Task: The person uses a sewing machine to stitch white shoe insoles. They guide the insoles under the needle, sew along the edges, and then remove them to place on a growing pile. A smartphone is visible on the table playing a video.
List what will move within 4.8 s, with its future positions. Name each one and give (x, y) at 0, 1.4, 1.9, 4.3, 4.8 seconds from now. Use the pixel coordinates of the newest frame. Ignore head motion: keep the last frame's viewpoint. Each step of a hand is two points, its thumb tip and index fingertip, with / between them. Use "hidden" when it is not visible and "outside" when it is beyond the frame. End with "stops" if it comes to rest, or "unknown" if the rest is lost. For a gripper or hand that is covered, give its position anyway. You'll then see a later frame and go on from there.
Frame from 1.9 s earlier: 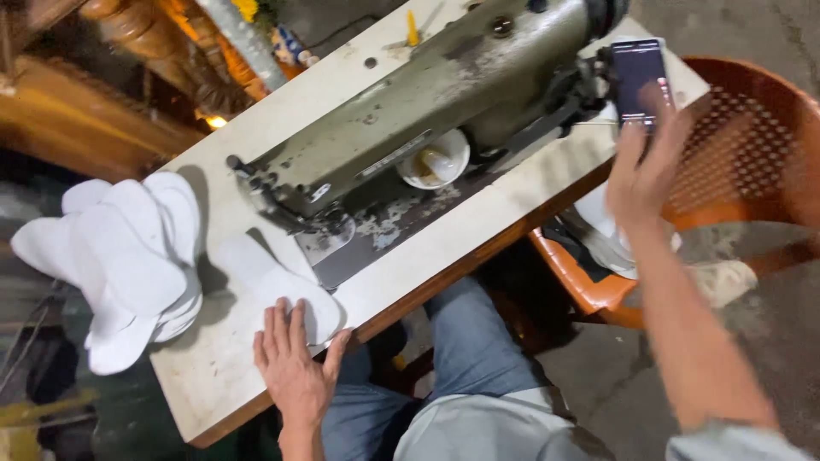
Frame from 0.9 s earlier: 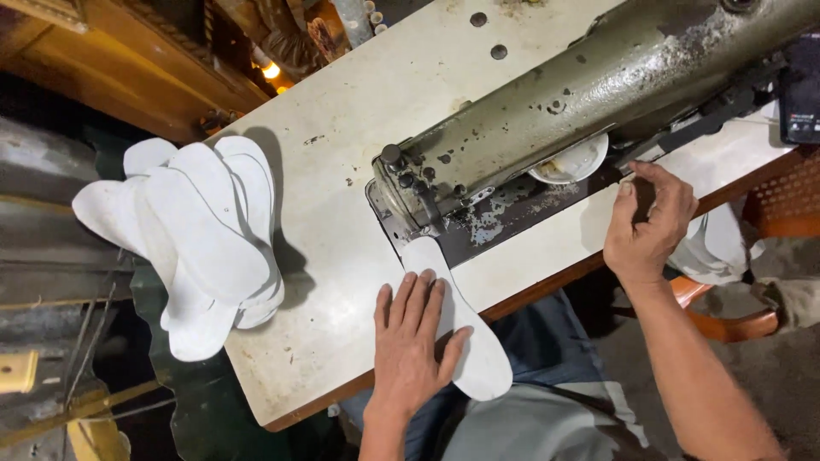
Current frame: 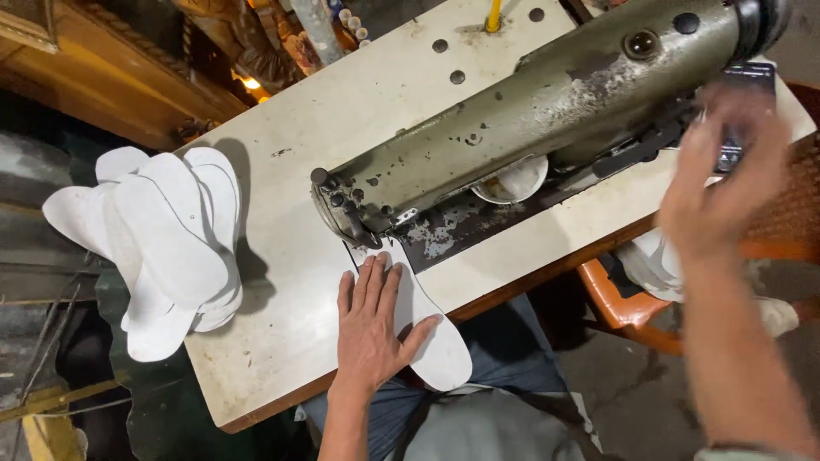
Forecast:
white shoe insole: (416, 315) (408, 316) (412, 316) (403, 306) (406, 301)
black sewing machine handwheel: (762, 23) (741, 13) outside hidden hidden
left hand: (437, 318)/(399, 265) (427, 311)/(393, 261) (429, 311)/(397, 259) (410, 296)/(380, 262) (401, 289)/(376, 258)
right hand: (708, 120)/(718, 98) outside outside unknown

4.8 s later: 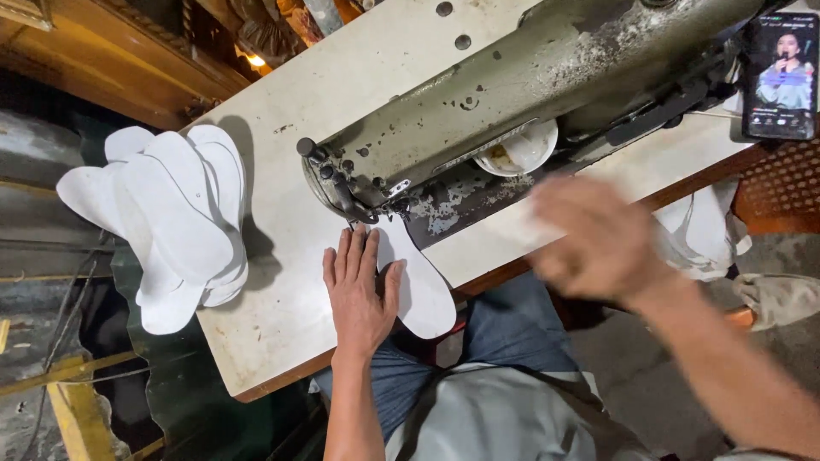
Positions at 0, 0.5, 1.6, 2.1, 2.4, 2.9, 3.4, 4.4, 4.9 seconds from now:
white shoe insole: (407, 275) (399, 261) (394, 234) (388, 220) (386, 209) (377, 196) (366, 186) (358, 172) (342, 171)
left hand: (402, 263)/(377, 233) (399, 262)/(376, 233) (425, 296)/(379, 237) (415, 290)/(371, 231) (408, 286)/(367, 221) (403, 271)/(367, 207) (391, 264)/(358, 207) (379, 246)/(348, 201) (384, 242)/(344, 199)
right hand: (535, 252)/(525, 208) (436, 295)/(417, 258) (428, 290)/(412, 244) (415, 274)/(409, 240) (411, 265)/(408, 232) (407, 260)/(407, 234) (403, 261)/(405, 237) (399, 271)/(399, 228) (403, 258)/(398, 227)

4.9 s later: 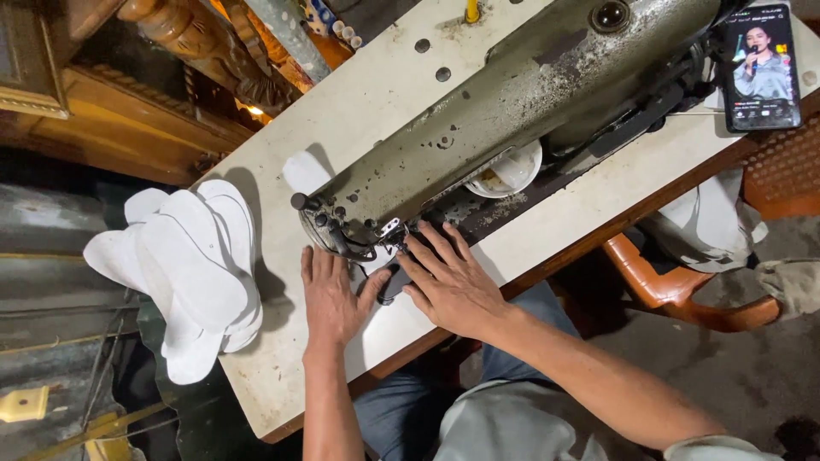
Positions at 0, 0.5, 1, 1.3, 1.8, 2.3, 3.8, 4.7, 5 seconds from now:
white shoe insole: (340, 210) (321, 264) (336, 292) (372, 313) (384, 314) (387, 304) (389, 272) (373, 247) (368, 239)
left hand: (387, 272)/(345, 234) (397, 299)/(359, 263) (413, 311)/(367, 280) (427, 315)/(391, 287) (415, 332)/(401, 306) (401, 361)/(394, 331) (424, 332)/(391, 300) (419, 301)/(384, 278) (414, 295)/(379, 272)
right hand: (404, 288)/(397, 258) (409, 287)/(401, 254) (412, 286)/(400, 257) (422, 287)/(401, 259) (429, 280)/(403, 260) (429, 282)/(401, 260) (428, 280)/(406, 266) stops

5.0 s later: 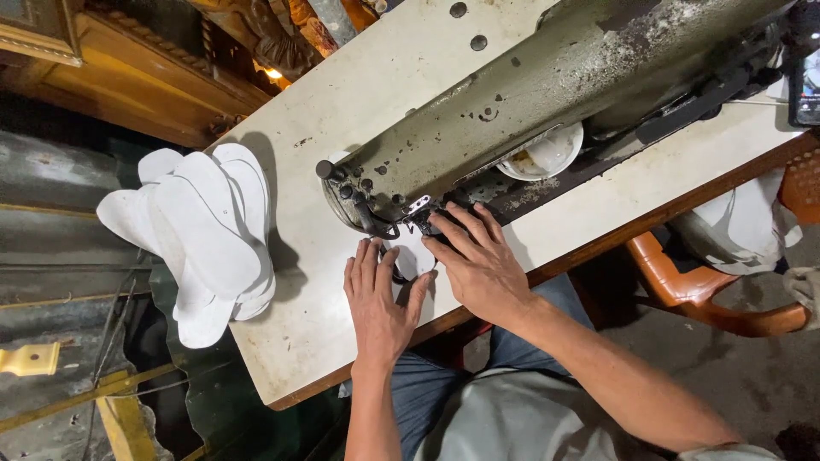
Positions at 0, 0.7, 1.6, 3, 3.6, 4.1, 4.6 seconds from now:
white shoe insole: (388, 215) (373, 196) (357, 185) (393, 296) (430, 285) (438, 272) (427, 262)
left hand: (432, 276)/(397, 250) (412, 263)/(384, 237) (407, 247)/(376, 206) (425, 301)/(399, 268) (476, 345)/(448, 303) (471, 333)/(452, 293) (462, 321)/(439, 284)
right hand: (444, 257)/(423, 243) (443, 258)/(424, 247) (416, 275)/(416, 239) (427, 268)/(421, 235) (443, 257)/(425, 236) (504, 302)/(489, 290) (667, 261)/(656, 258)

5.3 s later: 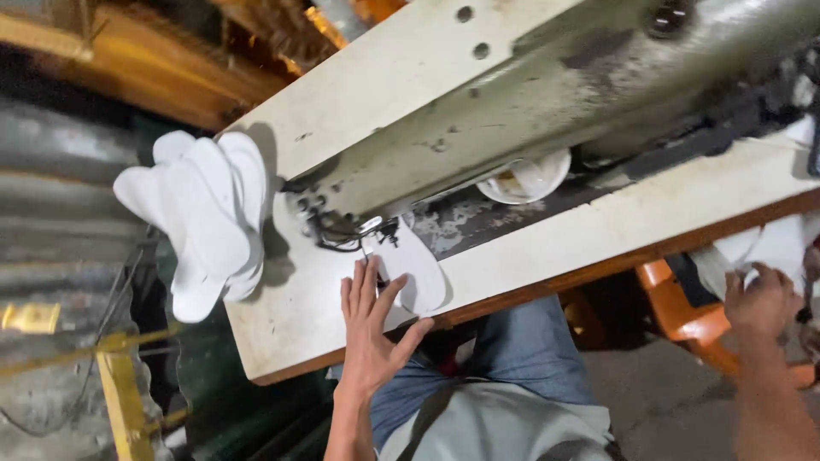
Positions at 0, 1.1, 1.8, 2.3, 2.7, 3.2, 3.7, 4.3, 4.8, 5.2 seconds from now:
white shoe insole: (405, 262) (393, 234) (382, 205) (380, 196) (376, 187) (370, 180) (362, 170) (350, 162) (341, 150) (345, 147)
white shoe insole: hidden (807, 297) (428, 336) (455, 315) (446, 341) (417, 344) (396, 327) (393, 310) (398, 298) (391, 290)
left hand: (430, 320)/(409, 278) (397, 298)/(377, 260) (387, 287)/(362, 245) (381, 278)/(360, 240) (378, 270)/(361, 237) (373, 265)/(363, 237) (379, 257)/(362, 228) (379, 253)/(359, 226) (374, 246)/(357, 222) (369, 223)/(366, 195)
right hand: (732, 272)/(753, 261) outside (415, 413)/(434, 393) (480, 324)/(439, 306) (458, 322)/(423, 310) (428, 322)/(399, 315) (397, 308)/(388, 301) (397, 290)/(386, 282) (423, 297)/(389, 284) (417, 286)/(399, 286)

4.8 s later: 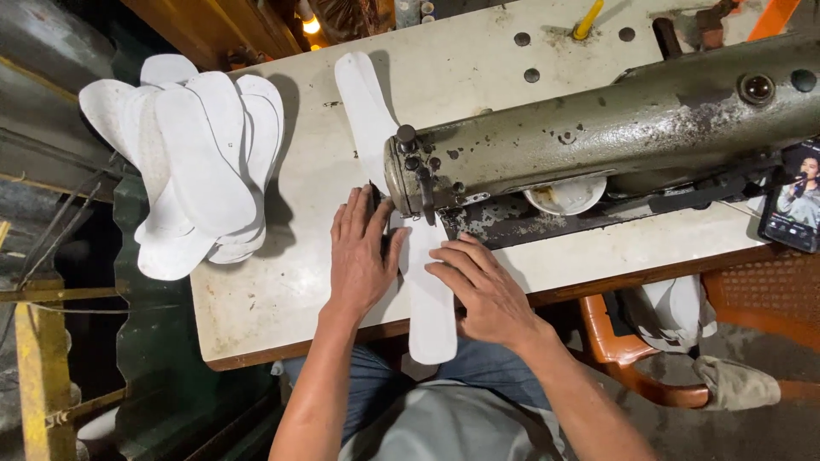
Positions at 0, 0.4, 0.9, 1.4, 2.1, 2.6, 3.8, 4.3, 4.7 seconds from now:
white shoe insole: (373, 128) (369, 127) (334, 176) (267, 214) (173, 155) stops
white shoe insole: (429, 284) (425, 274) (428, 263) (421, 254) (425, 241) (423, 237) (417, 201) (413, 194) (411, 185)
left hand: (406, 229)/(389, 202) (392, 207)/(394, 179) (385, 241)/(350, 210) (245, 268)/(253, 266) (411, 305)/(385, 253) (433, 304)/(406, 241) (427, 281)/(401, 200) (425, 272)/(396, 193) (429, 265)/(402, 189)
right hand: (453, 287)/(425, 269) (453, 274)/(433, 272) (442, 276)/(435, 262) (438, 283)/(432, 264) (443, 277)/(435, 252) (438, 273)/(437, 249) stops

